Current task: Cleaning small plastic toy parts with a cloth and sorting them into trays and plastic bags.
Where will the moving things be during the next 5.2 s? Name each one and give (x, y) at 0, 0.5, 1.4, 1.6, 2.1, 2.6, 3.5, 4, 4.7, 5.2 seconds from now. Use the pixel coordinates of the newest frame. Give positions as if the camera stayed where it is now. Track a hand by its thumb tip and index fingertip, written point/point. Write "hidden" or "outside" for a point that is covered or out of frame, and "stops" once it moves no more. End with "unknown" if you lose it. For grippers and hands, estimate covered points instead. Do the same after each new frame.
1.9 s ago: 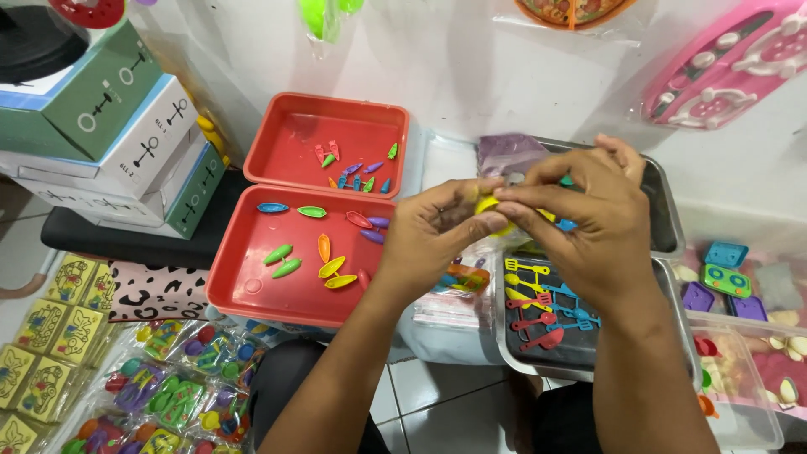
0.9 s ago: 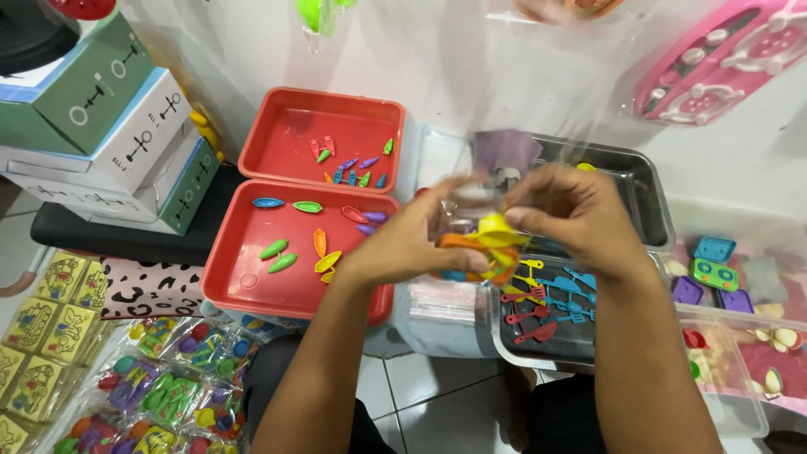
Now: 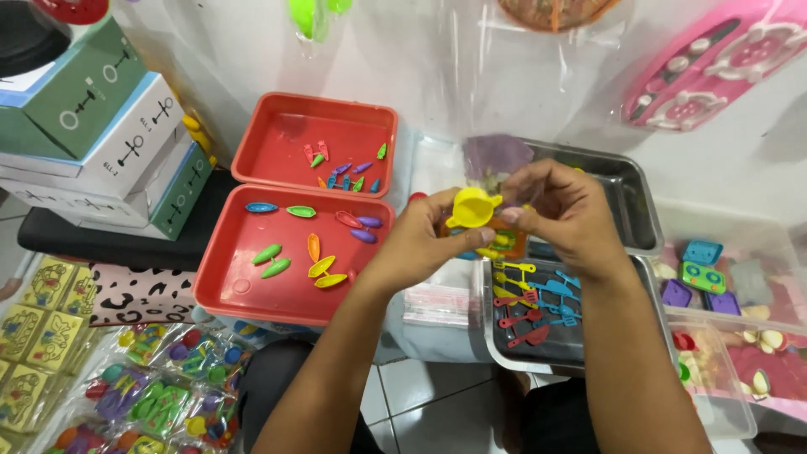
clear plastic bag of toy parts: (489, 227) (480, 213) (456, 211) (467, 230) (477, 254) (459, 254) (452, 256) (455, 261) stops
yellow toy pot: (473, 208) (454, 198) (430, 210) (446, 222) (451, 269) (443, 266) (436, 261) (439, 277) stops
red toy pan: (417, 198) (447, 189) (490, 176) (590, 198) (543, 190) (519, 181) (503, 205) (587, 169) (541, 198) (550, 197)
left hand: (491, 240)/(486, 211) (482, 220)/(472, 191) (461, 229)/(457, 189) (469, 242)/(475, 201) (463, 288)/(470, 262) (468, 208)/(475, 190) (462, 198)/(465, 174) (481, 224)/(491, 210) (487, 234)/(489, 221) (490, 236)/(493, 218)
right hand: (501, 218)/(509, 187) (488, 210)/(492, 189) (507, 201)/(499, 191) (581, 241)/(577, 240) (523, 228)/(522, 215) (496, 212)/(496, 193) (491, 235)/(483, 216) (550, 192)/(559, 180) (591, 210)/(604, 194) (608, 202)/(606, 189)

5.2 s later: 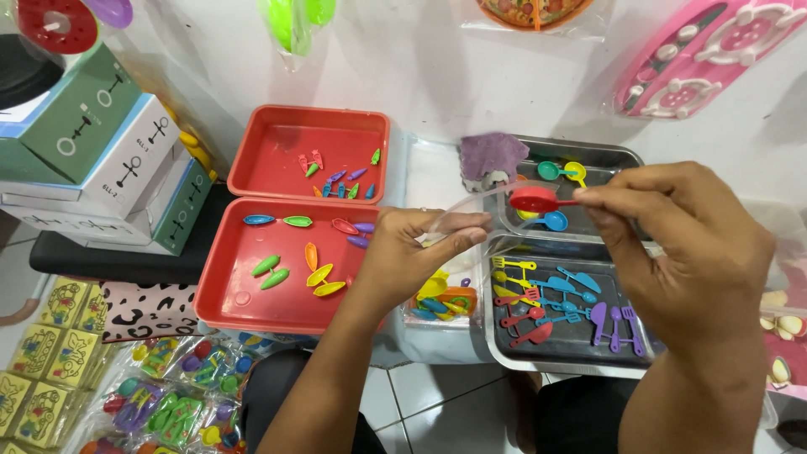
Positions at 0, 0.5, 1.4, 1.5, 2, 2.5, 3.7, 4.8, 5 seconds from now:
clear plastic bag of toy parts: (450, 270) (454, 270) (445, 244) (446, 240) (482, 234) (485, 238) (474, 201) (513, 236) (515, 218)
yellow toy pot: (434, 284) (435, 288) (414, 271) (413, 267) (460, 221) (461, 214) (448, 218) (488, 222) (474, 210)
red toy pan: (533, 199) (501, 236) (449, 261) (451, 255) (501, 230) (507, 228) (493, 227) (536, 228) (523, 208)
left hand: (479, 240)/(481, 221) (480, 239)/(485, 219) (454, 210)/(463, 191) (454, 212)/(463, 192) (472, 255)/(472, 204) (468, 223)/(472, 218) (441, 189)/(439, 180) (509, 288)/(507, 224) (506, 246)/(498, 218)
right hand: (594, 201)/(590, 188) (527, 219)/(523, 203) (459, 254)/(451, 221) (457, 271)/(448, 245) (505, 218)/(508, 196) (511, 221)/(509, 197) (527, 195)/(554, 171) (568, 180)/(572, 175) (588, 165)/(555, 146)

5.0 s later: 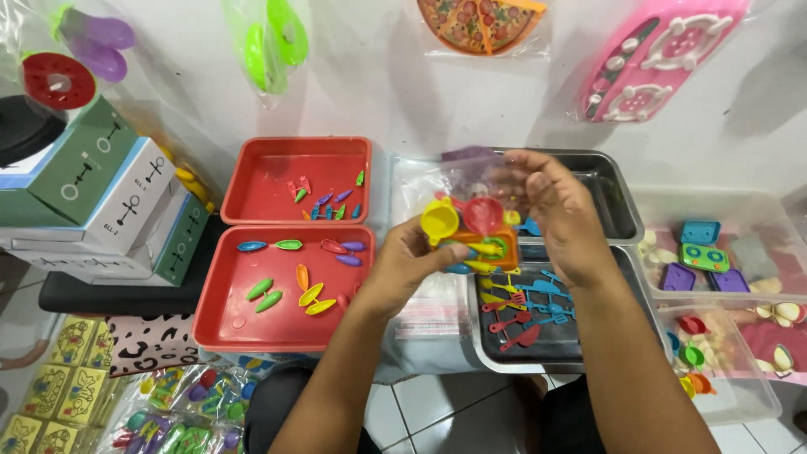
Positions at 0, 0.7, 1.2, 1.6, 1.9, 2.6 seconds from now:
clear plastic bag of toy parts: (477, 224) (458, 210) (461, 218) (486, 261) (492, 272) (489, 263)
yellow toy pot: (439, 221) (428, 198) (437, 202) (495, 251) (502, 263) (496, 248)
red toy pan: (483, 214) (469, 190) (476, 198) (517, 266) (522, 280) (524, 264)
left hand: (471, 251)/(463, 226) (467, 257)/(449, 214) (472, 254)/(453, 218) (475, 300)/(473, 267) (472, 306)/(471, 275) (471, 299)/(470, 269)
right hand: (532, 171)/(507, 156) (488, 239)/(484, 206) (484, 231)/(481, 206) (497, 232)/(496, 199) (505, 217)/(504, 210) (491, 213)/(505, 222)

